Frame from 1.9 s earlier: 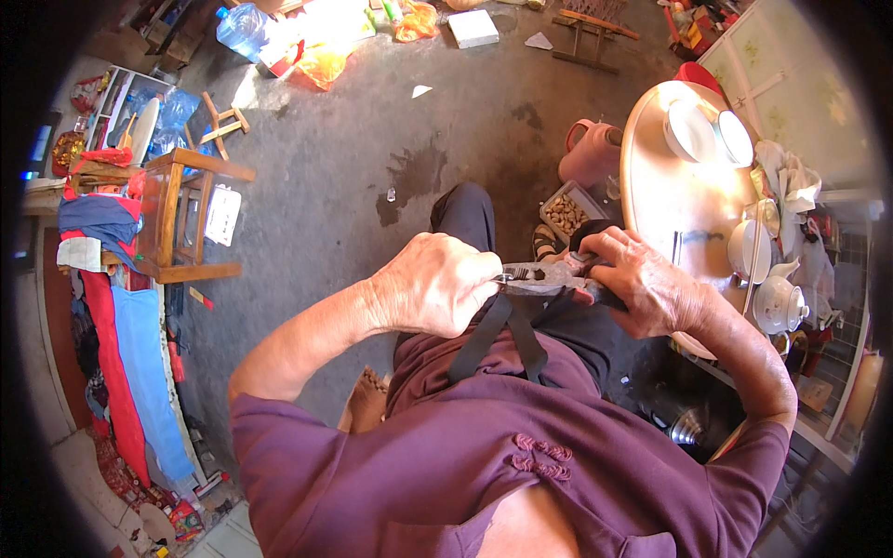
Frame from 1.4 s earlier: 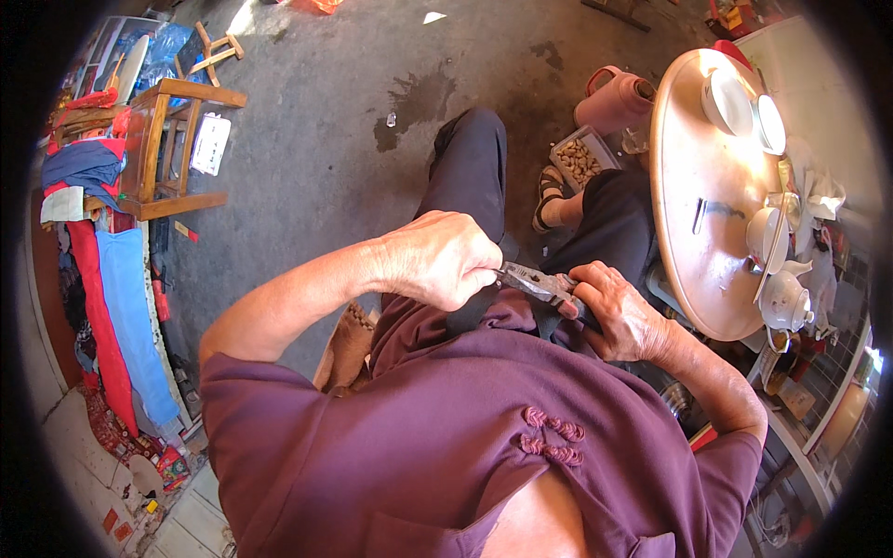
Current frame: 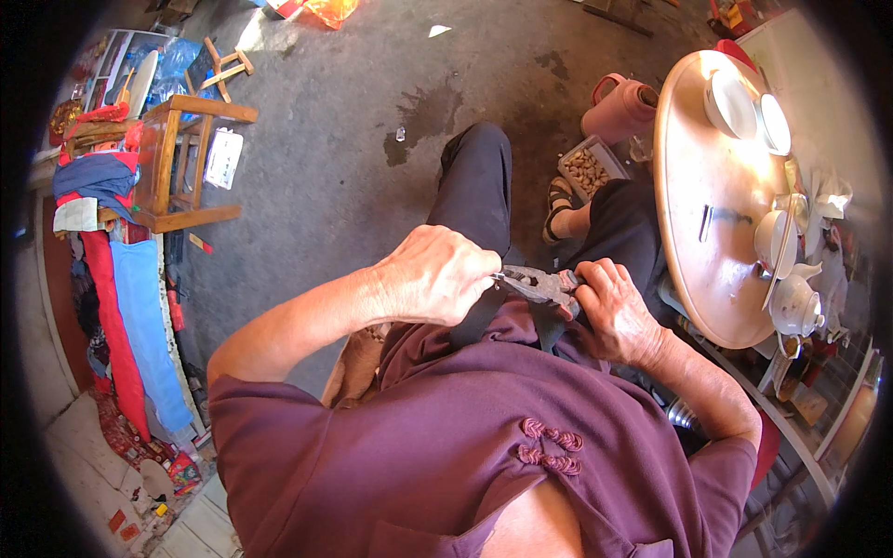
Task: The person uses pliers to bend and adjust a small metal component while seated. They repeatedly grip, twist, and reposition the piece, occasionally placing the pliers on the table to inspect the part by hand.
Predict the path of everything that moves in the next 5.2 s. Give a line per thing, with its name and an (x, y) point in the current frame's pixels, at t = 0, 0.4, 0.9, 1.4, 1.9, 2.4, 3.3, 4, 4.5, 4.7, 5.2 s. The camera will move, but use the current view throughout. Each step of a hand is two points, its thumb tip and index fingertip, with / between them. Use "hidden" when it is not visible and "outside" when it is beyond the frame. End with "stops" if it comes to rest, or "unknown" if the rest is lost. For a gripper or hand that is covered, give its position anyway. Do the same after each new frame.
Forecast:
pliers with black and red handles: (561, 290) (562, 280) (559, 281) (559, 278) (601, 262) (726, 286) (641, 276) (574, 309) (569, 315) (567, 317) (582, 287)
flat metal nail clipper lever: (495, 276) (501, 264) (500, 264) (499, 259) (497, 253) (507, 251) (542, 239) (510, 250) (504, 263) (503, 264) (498, 228)
left hand: (479, 282)/(467, 278) (483, 269)/(478, 265) (482, 269)/(476, 265) (484, 264)/(476, 261) (484, 253)/(486, 249) (488, 247)/(499, 242) (531, 242)/(537, 239) (494, 257)/(487, 257) (487, 272)/(477, 274) (487, 272)/(475, 275) (495, 237)/(486, 259)
right hand: (580, 320)/(578, 291) (574, 310)/(578, 283) (580, 313)/(578, 289) (580, 308)/(577, 284) (609, 315)/(605, 284) (710, 297)/(722, 303) (639, 338)/(628, 289) (581, 359)/(570, 327) (580, 362)/(561, 328) (575, 361)/(558, 326) (585, 340)/(568, 305)

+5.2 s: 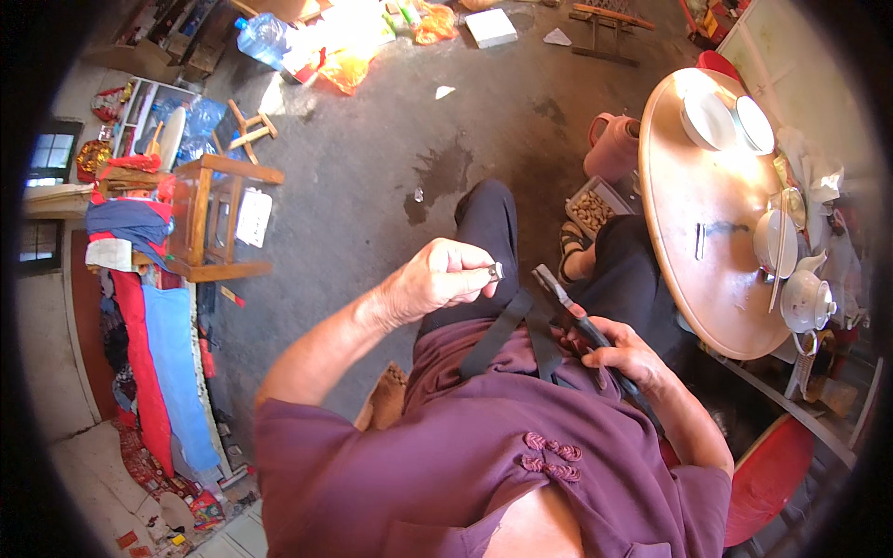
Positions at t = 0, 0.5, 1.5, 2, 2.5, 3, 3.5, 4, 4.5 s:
pliers with black and red handles: (580, 318) (538, 291) (528, 290) (531, 289) (582, 280) (619, 289) (629, 308) (632, 311) (672, 298)
flat metal nail clipper lever: (493, 271) (485, 231) (490, 231) (495, 228) (563, 223) (608, 235) (623, 255) (636, 261) (675, 251)
silver nail clipper body: (700, 240) (700, 240) (700, 240) (700, 240) (700, 240) (700, 240) (700, 240) (685, 225) (686, 246)
left hand: (490, 278)/(485, 298) (482, 235)/(491, 256) (485, 238)/(479, 261) (494, 233)/(485, 257) (562, 229)/(559, 245) (604, 236)/(596, 252) (684, 224)/(670, 216) (683, 234)/(674, 227) (681, 231)/(678, 229)
right hand: (587, 365)/(570, 336) (535, 359)/(518, 294) (519, 355)/(516, 310) (528, 347)/(521, 330) (567, 329)/(562, 316) (594, 333)/(592, 319) (604, 336)/(605, 327) (604, 343)/(607, 332) (647, 322)/(645, 315)

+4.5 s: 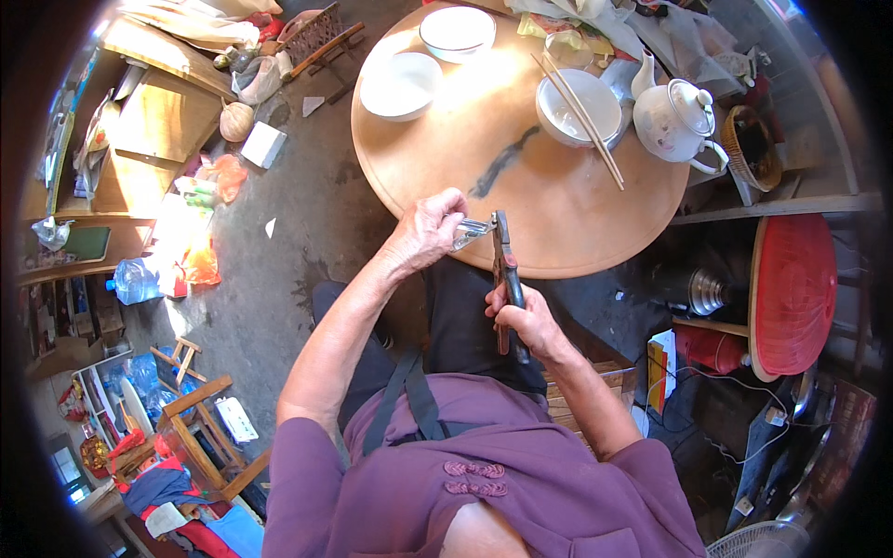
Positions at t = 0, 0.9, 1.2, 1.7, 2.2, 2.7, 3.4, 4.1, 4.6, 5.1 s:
left hand: (459, 215)/(458, 214) (462, 219)/(464, 225) (463, 221)/(462, 229) (467, 221)/(460, 232) (453, 226)/(450, 240) (457, 225)/(453, 244) (460, 218)/(457, 223) (463, 225)/(456, 230) stops

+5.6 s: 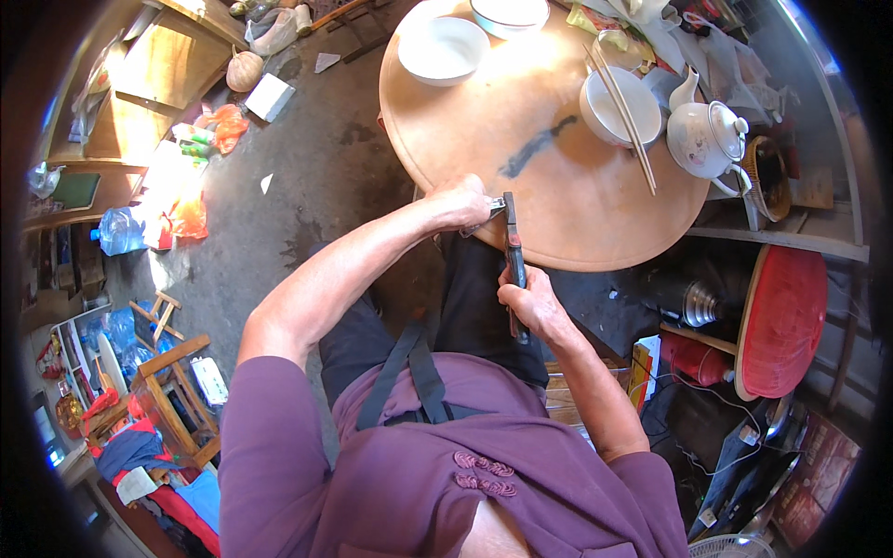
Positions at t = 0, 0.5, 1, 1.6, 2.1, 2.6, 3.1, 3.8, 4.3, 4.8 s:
silver nail clipper body: (494, 204) (487, 198) (482, 203) (477, 204) (473, 195) (488, 196) stops
left hand: (486, 209)/(470, 217) (483, 199)/(475, 222) (475, 208)/(474, 225) (476, 209)/(480, 226) (472, 198)/(466, 208) (486, 207)/(477, 216) (487, 205)/(484, 216) (487, 203)/(490, 214) (481, 201)/(478, 210) (488, 203)/(480, 212)
right hand: (501, 291)/(505, 294) (499, 292)/(504, 293) (496, 290)/(501, 292) (498, 291)/(502, 293) (499, 291)/(503, 290) (499, 291)/(501, 289) (498, 289)/(500, 285) (488, 285)/(489, 284) (491, 286)/(490, 281) (524, 296)/(525, 287)

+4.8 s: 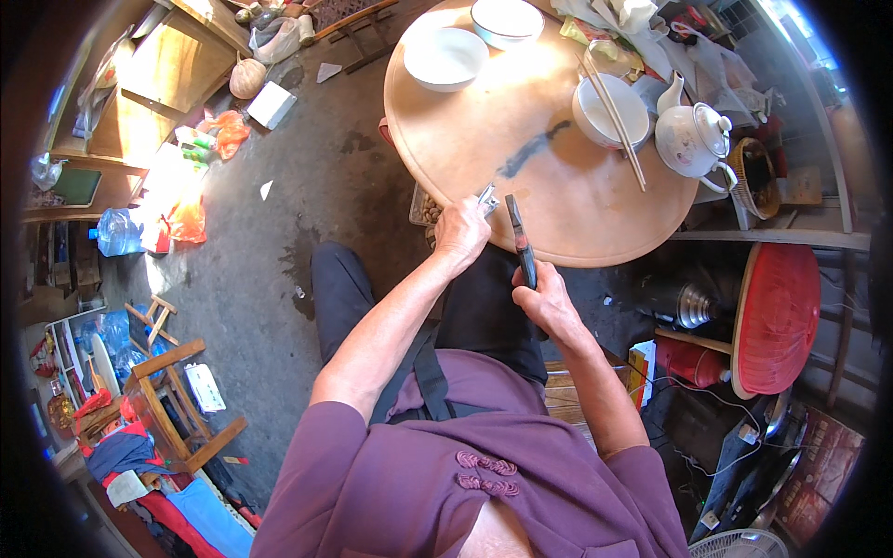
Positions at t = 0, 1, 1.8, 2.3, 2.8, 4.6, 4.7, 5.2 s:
pliers with black and red handles: (523, 244) (548, 262) (521, 267) (523, 266) (523, 285) (548, 186) stops
flat metal nail clipper lever: (490, 205) (483, 213) (476, 217) (480, 225) (481, 229) (480, 230) (480, 230) (489, 229)
silver nail clipper body: (484, 195) (481, 205) (476, 210) (478, 221) (479, 223) (477, 224) (478, 224) (487, 225)
left hand: (486, 204)/(478, 213) (478, 205)/(465, 228) (476, 218)/(464, 230) (474, 227)/(462, 239) (476, 229)/(464, 241) (474, 231)/(463, 244) (475, 230)/(465, 243) (483, 231)/(471, 242)
right hand: (521, 292)/(522, 284) (558, 301)/(546, 288) (526, 309)/(520, 296) (536, 310)/(529, 297) (532, 328)/(523, 313) (515, 224)/(521, 216) (497, 228)/(500, 223) (498, 230)/(500, 222)

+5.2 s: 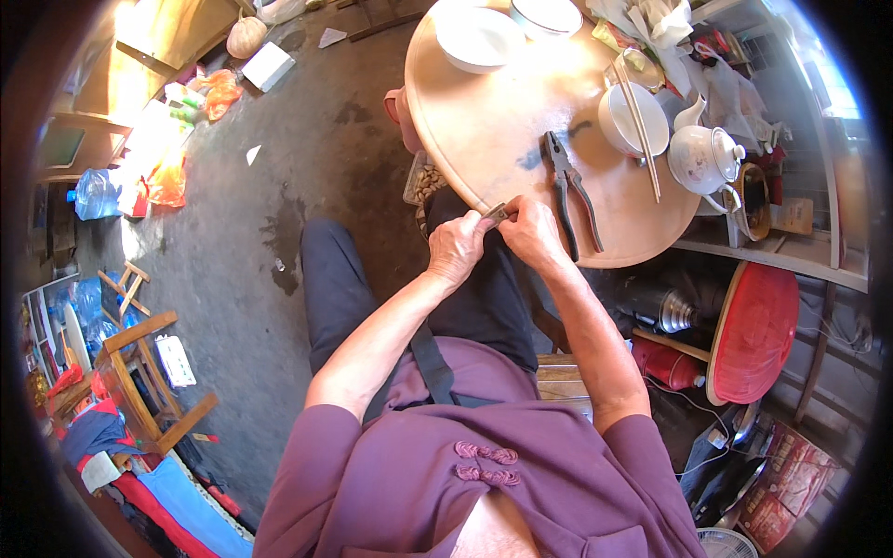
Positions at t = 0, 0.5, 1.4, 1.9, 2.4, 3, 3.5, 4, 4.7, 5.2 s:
flat metal nail clipper lever: (495, 218) (497, 217) (497, 216) (503, 211) (504, 210) (467, 202) (465, 200) (430, 232) (430, 268) (443, 323)
silver nail clipper body: (494, 213) (495, 213) (497, 214) (503, 207) (506, 207) (470, 198) (467, 197) (432, 217) (434, 253) (444, 310)
left hand: (490, 219)/(476, 229) (491, 219)/(476, 228) (501, 221)/(488, 228) (505, 221)/(490, 224) (499, 216)/(487, 220) (469, 203)/(465, 225) (465, 200)/(464, 223) (420, 218)/(439, 251) (419, 256)/(433, 298) (430, 299)/(442, 344)
right hand: (505, 219)/(507, 212) (511, 214)/(510, 207) (507, 219)/(516, 217) (512, 217)/(515, 213) (517, 213)/(507, 200) (506, 201)/(500, 190) (488, 197)/(482, 190) (470, 226)/(470, 219) (449, 272)/(453, 261) (464, 315)/(459, 283)

